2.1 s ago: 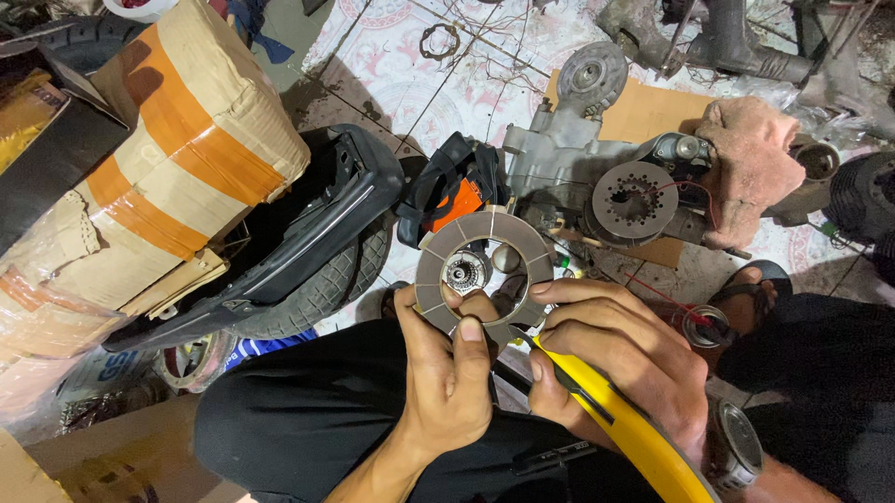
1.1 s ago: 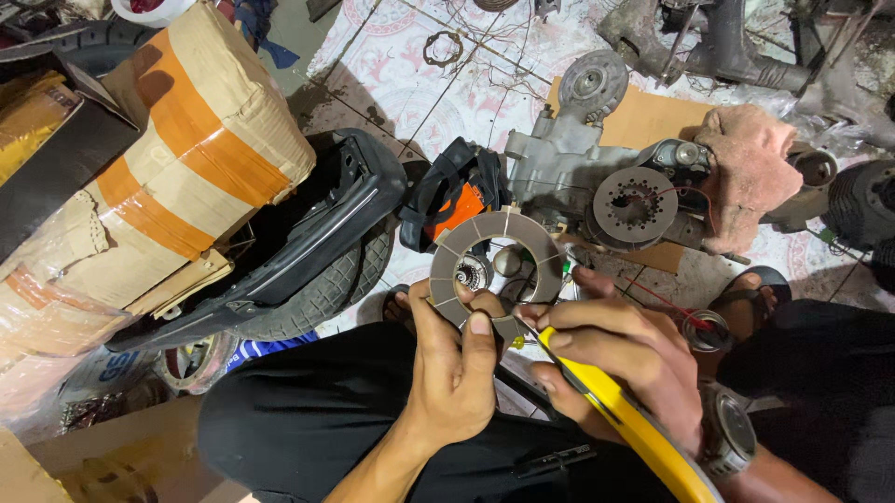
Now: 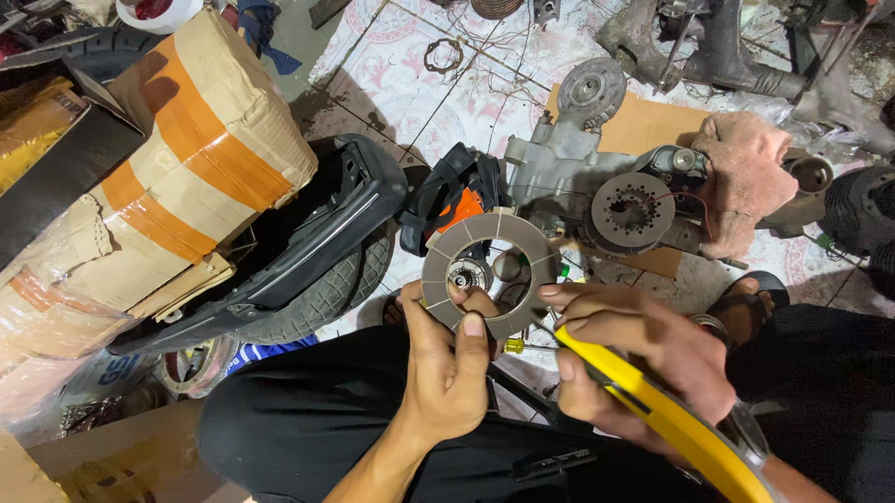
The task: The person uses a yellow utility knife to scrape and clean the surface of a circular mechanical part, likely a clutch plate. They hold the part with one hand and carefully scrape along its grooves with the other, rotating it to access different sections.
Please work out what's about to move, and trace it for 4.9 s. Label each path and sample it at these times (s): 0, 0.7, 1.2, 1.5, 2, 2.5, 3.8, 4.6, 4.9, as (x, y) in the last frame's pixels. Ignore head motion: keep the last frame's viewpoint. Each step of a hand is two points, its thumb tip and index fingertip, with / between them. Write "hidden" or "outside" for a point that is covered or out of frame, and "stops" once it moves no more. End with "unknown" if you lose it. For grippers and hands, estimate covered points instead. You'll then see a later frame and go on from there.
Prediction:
yellow utility knife: (666, 411) (635, 414) (635, 414) (638, 416) (656, 420) (645, 412) stops
right hand: (561, 360)/(569, 335) (530, 347)/(540, 335) (532, 342)/(542, 335) (536, 340)/(544, 338) (541, 359)/(548, 351) (536, 344)/(542, 338) (535, 337)/(544, 332) (537, 346)/(545, 342) (541, 349)/(545, 342)

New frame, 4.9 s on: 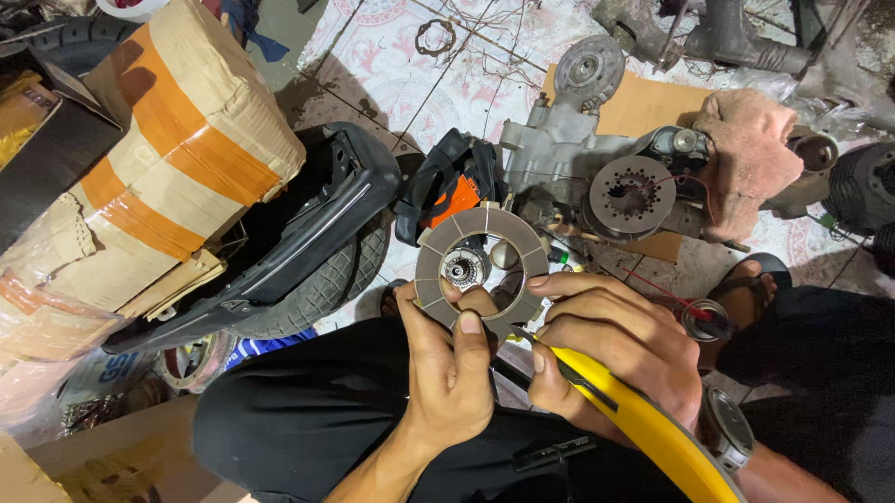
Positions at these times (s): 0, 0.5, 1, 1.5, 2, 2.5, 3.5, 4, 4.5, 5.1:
yellow utility knife: (640, 419) (668, 424) (647, 414) (642, 412) (645, 420) (646, 420) (675, 408) (689, 413) (653, 402) (650, 397)
right hand: (534, 350)/(538, 341) (539, 365)/(551, 347) (530, 346)/(538, 332) (531, 341)/(535, 335) (531, 350)/(535, 341) (532, 351)/(540, 343) (557, 351)/(570, 328) (554, 351)/(635, 325) (534, 344)/(539, 334) (537, 339)/(540, 325)

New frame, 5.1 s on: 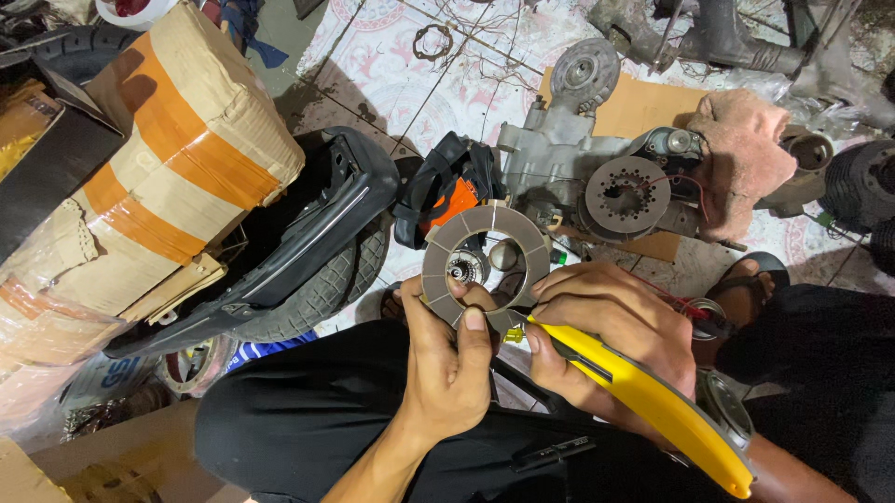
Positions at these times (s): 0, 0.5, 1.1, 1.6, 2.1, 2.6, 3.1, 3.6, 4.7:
yellow utility knife: (639, 391) (639, 393) (641, 401) (636, 401) (639, 403) (667, 396) (642, 390) (640, 398) (645, 392)

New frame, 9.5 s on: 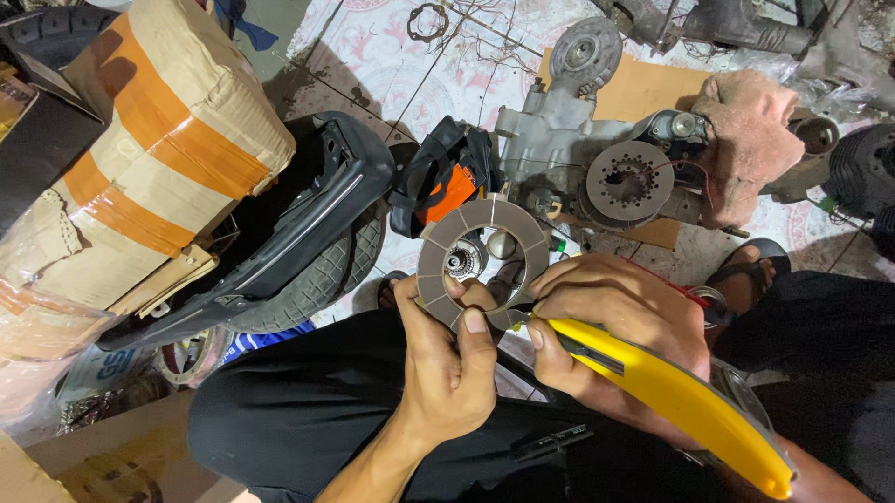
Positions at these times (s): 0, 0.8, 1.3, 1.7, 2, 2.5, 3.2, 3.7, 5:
grooved ring-shaped clutch plate: (484, 265) (484, 264) (487, 264) (504, 269) (509, 264) (517, 257) (473, 259) (455, 262) (454, 261)
yellow utility knife: (660, 386) (663, 388) (666, 396) (760, 340) (693, 320) (687, 317) (722, 396) (610, 440) (575, 435)
left hand: (474, 320)/(456, 293) (473, 318)/(454, 292) (475, 315)/(458, 295) (481, 316)/(474, 304) (494, 304)/(474, 282) (547, 315)/(470, 234) (452, 289)/(444, 279) (431, 300)/(421, 270) (431, 290)/(426, 268)
right hand: (530, 338)/(531, 317) (527, 342)/(536, 326) (527, 340)/(537, 329) (674, 258)/(653, 233) (562, 259)/(593, 227) (571, 247)/(595, 227) (666, 342)/(617, 285) (519, 379)/(525, 344) (498, 369)/(509, 347)

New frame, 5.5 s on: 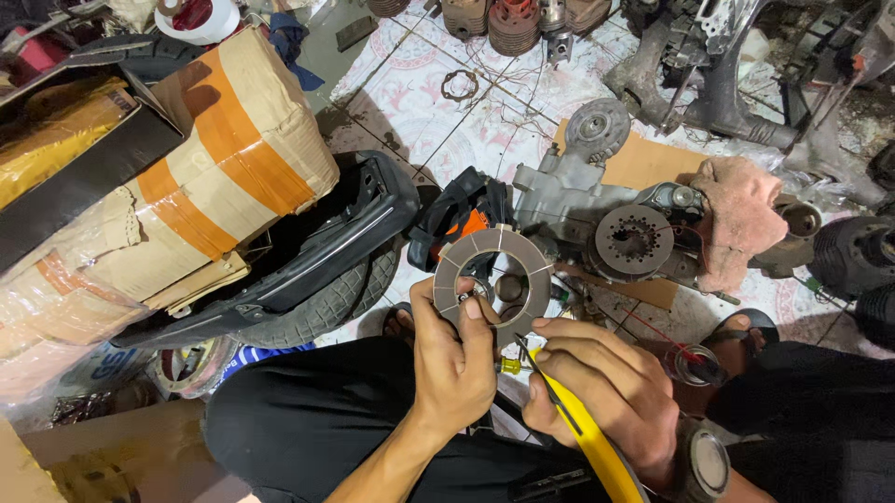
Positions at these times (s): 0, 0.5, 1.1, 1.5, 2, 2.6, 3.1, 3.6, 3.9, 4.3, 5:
yellow utility knife: (589, 433) (590, 433) (598, 435) (600, 436) (607, 429) stops

